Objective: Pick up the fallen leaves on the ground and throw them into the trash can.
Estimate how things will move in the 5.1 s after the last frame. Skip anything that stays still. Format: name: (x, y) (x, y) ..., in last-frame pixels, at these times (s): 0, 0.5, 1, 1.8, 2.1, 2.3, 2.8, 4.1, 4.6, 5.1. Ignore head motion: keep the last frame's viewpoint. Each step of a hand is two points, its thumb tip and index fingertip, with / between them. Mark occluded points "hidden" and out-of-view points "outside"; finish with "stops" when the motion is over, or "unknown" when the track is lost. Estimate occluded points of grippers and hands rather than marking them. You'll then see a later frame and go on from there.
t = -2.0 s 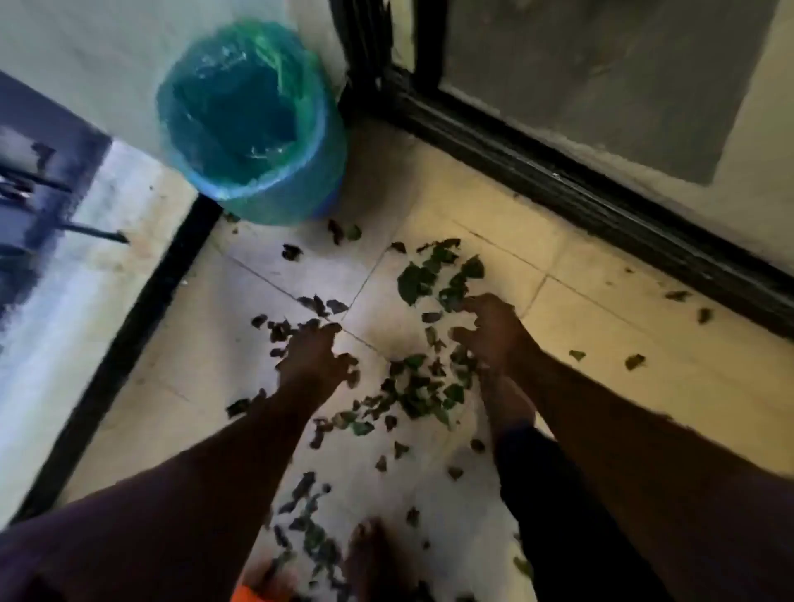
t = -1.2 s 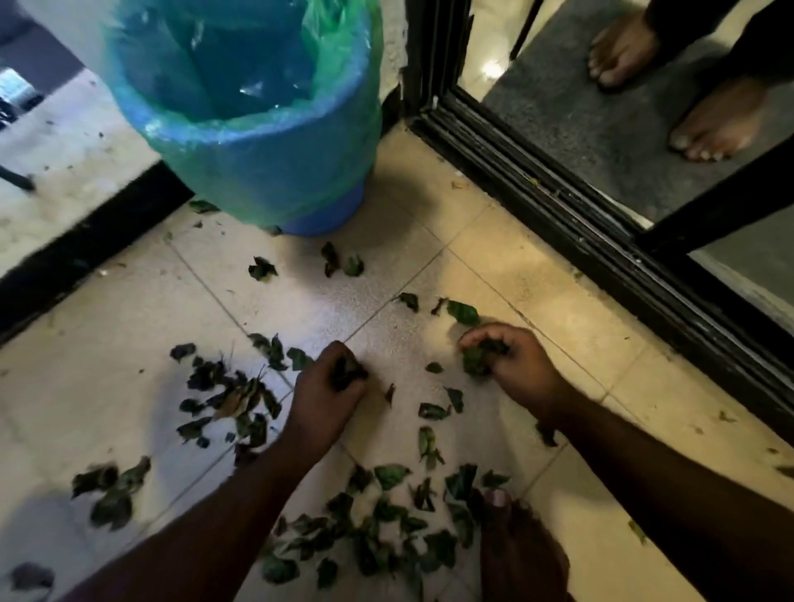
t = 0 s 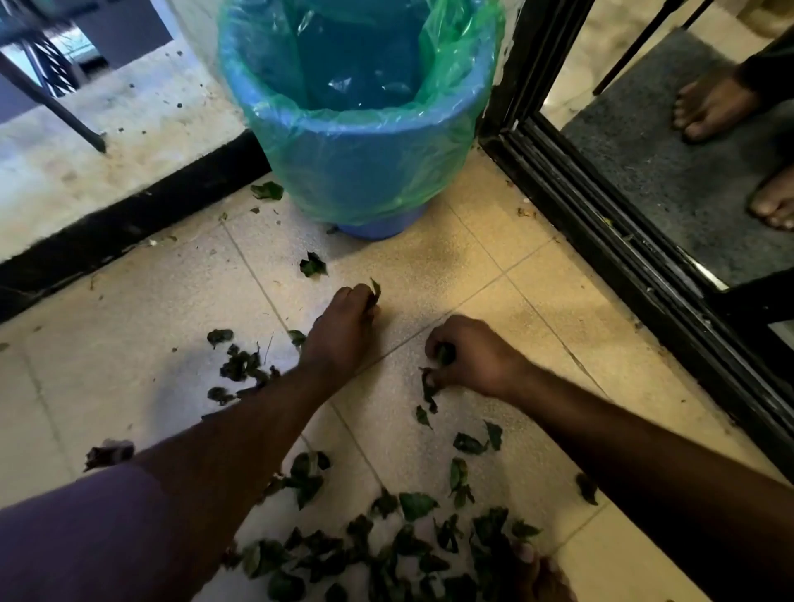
handful of green leaves: (371, 298) (318, 383) (220, 371) (159, 337) (203, 345) (191, 339) outside hidden hidden hidden
handful of green leaves: (439, 362) (393, 363) (314, 294) (257, 217) (267, 299) (274, 313) outside hidden hidden hidden
handful of dark leaves: hidden hidden hidden hidden hidden hidden hidden (291, 466) (291, 466) (285, 536)
handful of dark leaves: hidden hidden hidden hidden hidden hidden hidden (215, 403) (254, 379) (276, 487)
left hand: (371, 311)/(376, 300) (332, 382)/(333, 351) (263, 387)/(253, 374) (288, 339)/(231, 326) (306, 357)/(271, 333) (256, 335)/(249, 337) outside (164, 449)/(157, 430) (190, 484)/(185, 474) (290, 553)/(256, 543)
right hand: (429, 379)/(427, 351) (393, 366)/(379, 361) (311, 307)/(311, 297) (256, 254)/(251, 206) (274, 309)/(257, 301) (273, 321)/(266, 319) outside (226, 432)/(172, 387) (263, 397)/(251, 386) (286, 495)/(275, 492)

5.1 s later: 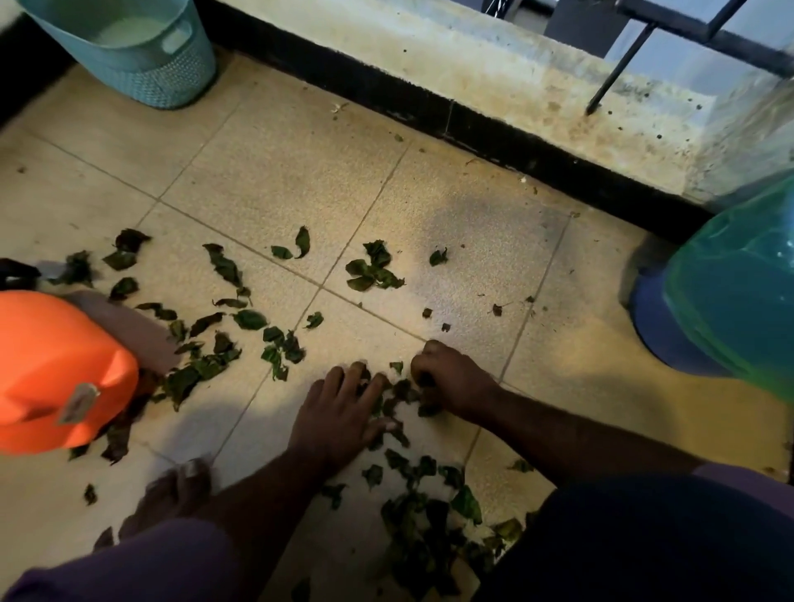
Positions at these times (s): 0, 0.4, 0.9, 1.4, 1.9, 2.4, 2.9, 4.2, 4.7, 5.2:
handful of dark leaves: (378, 403) (369, 320) (388, 338) (269, 318) (297, 359) (217, 363) (220, 351) outside hidden hidden
handful of dark leaves: (426, 382) (429, 272) (418, 292) (346, 267) (313, 292) (295, 298) (256, 341) outside hidden hidden
left hand: (388, 420)/(369, 386) (383, 308)/(380, 300) (404, 334)/(397, 325) (261, 319)/(276, 307) (303, 360)/(301, 340) (218, 384)/(214, 353) (229, 346)/(226, 338) outside outside (446, 300)/(429, 257)
right hand: (421, 393)/(418, 382) (431, 281)/(422, 271) (424, 301)/(417, 294) (339, 303)/(341, 263) (313, 295)/(310, 282) (299, 308)/(292, 295) (268, 341)/(263, 342) outside outside (512, 317)/(534, 294)

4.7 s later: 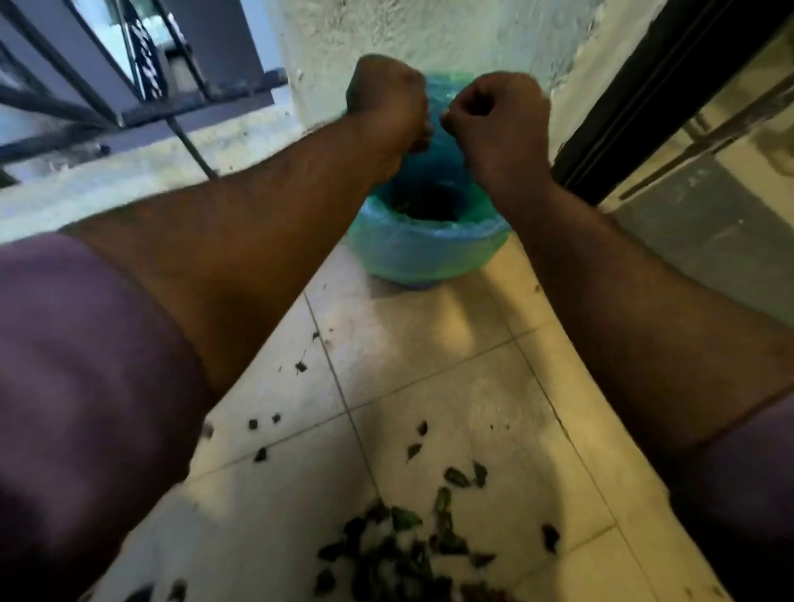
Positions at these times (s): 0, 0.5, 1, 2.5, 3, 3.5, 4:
bunch of leaves and scraps: hidden hidden (266, 428) (211, 460) (137, 515) outside outside
left hand: (414, 104)/(431, 96) (246, 410)/(206, 390) (269, 436)/(259, 427) (204, 440)/(222, 441) (128, 494)/(139, 496) outside outside
right hand: (449, 116)/(450, 122) (301, 374)/(304, 338) (283, 411)/(282, 405) (287, 361)/(286, 363) (118, 485)/(110, 488) outside outside

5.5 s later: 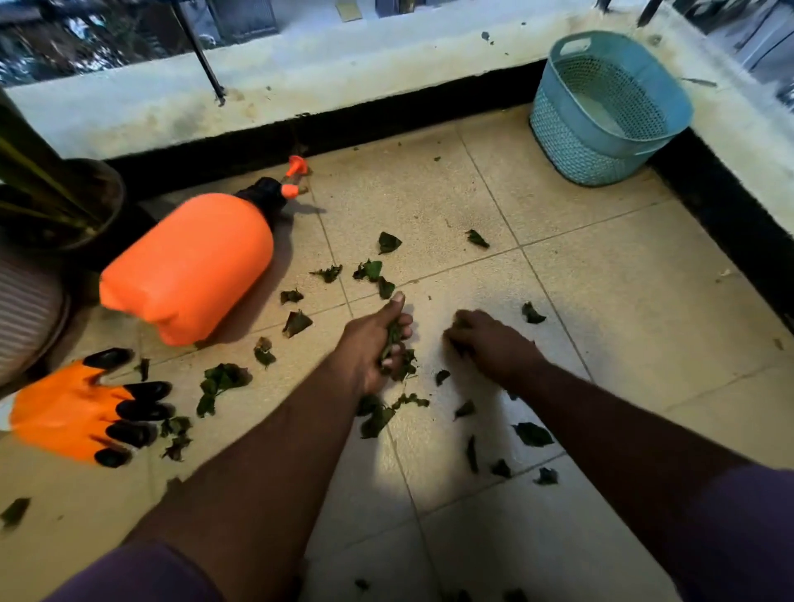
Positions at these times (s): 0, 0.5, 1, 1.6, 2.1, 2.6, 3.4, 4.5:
orange pump sprayer: (198, 263) (198, 263) (250, 274) (253, 256) stops
bunch of leaves and scraps: (395, 350) (366, 358) (278, 386) (242, 394) (259, 395) (345, 388) (363, 389) outside
small clump of leaves: hidden hidden (362, 412) (362, 412) (362, 412) (387, 394) (438, 401) outside
left hand: (404, 298)/(408, 322) (371, 303)/(395, 324) (277, 351)/(278, 358) (223, 362)/(224, 369) (243, 367)/(240, 378) (340, 353)/(345, 364) (365, 356)/(377, 362) outside
right hand: (461, 348)/(445, 331) (355, 328)/(353, 297) (273, 332)/(299, 293) (267, 362)/(241, 341) (322, 359)/(310, 334) (396, 415)/(396, 401) (405, 438)/(447, 353) outside

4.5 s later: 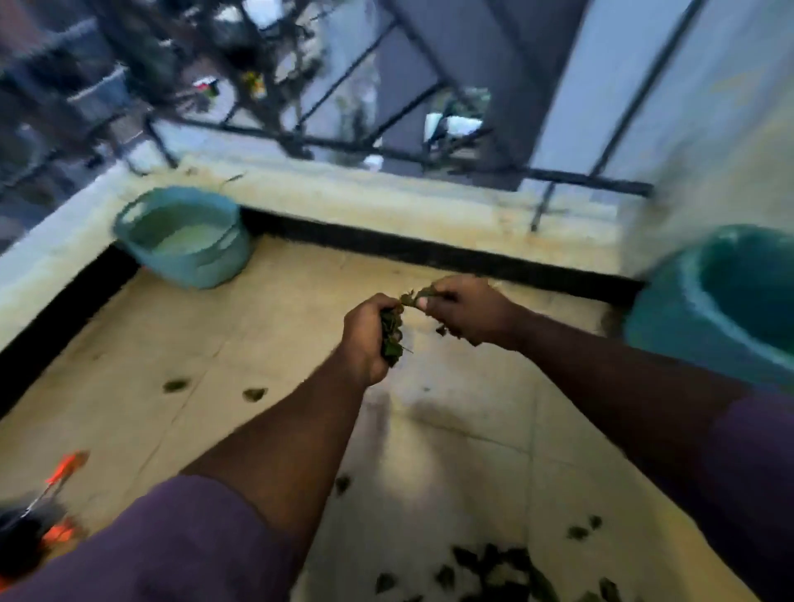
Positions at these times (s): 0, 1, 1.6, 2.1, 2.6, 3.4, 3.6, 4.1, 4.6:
bunch of leaves and scraps: (391, 335) (758, 333) hidden hidden hidden hidden hidden hidden hidden
pile of green leaves: (496, 573) (496, 573) (496, 573) (502, 586) (514, 594) outside (552, 591) (594, 595) outside
left hand: (395, 305)/(399, 313) outside (513, 582)/(468, 522) outside/(478, 519) (530, 590)/(511, 529) (516, 556)/(522, 521) outside/(492, 547) outside/(552, 557) outside
right hand: (420, 301)/(436, 318) outside (603, 590)/(607, 573) (550, 555)/(530, 538) outside (549, 578)/(554, 573) (574, 577)/(583, 570) (604, 575)/(612, 572) outside

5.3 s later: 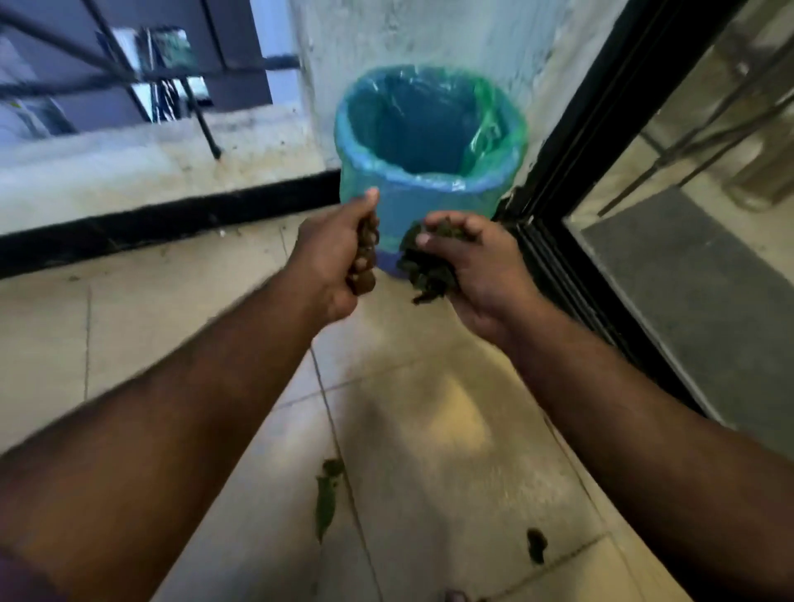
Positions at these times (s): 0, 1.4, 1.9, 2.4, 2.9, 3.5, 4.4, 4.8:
few leaf scraps: (326, 496) (337, 505) outside outside outside outside outside outside
few dark leaves: (536, 545) (561, 573) outside outside outside outside outside outside
left hand: (379, 195)/(373, 224) (331, 528)/(355, 489) outside outside outside outside outside outside/(330, 590)
right hand: (415, 245)/(423, 226) (544, 555)/(531, 520) outside outside outside outside outside outside/(412, 592)

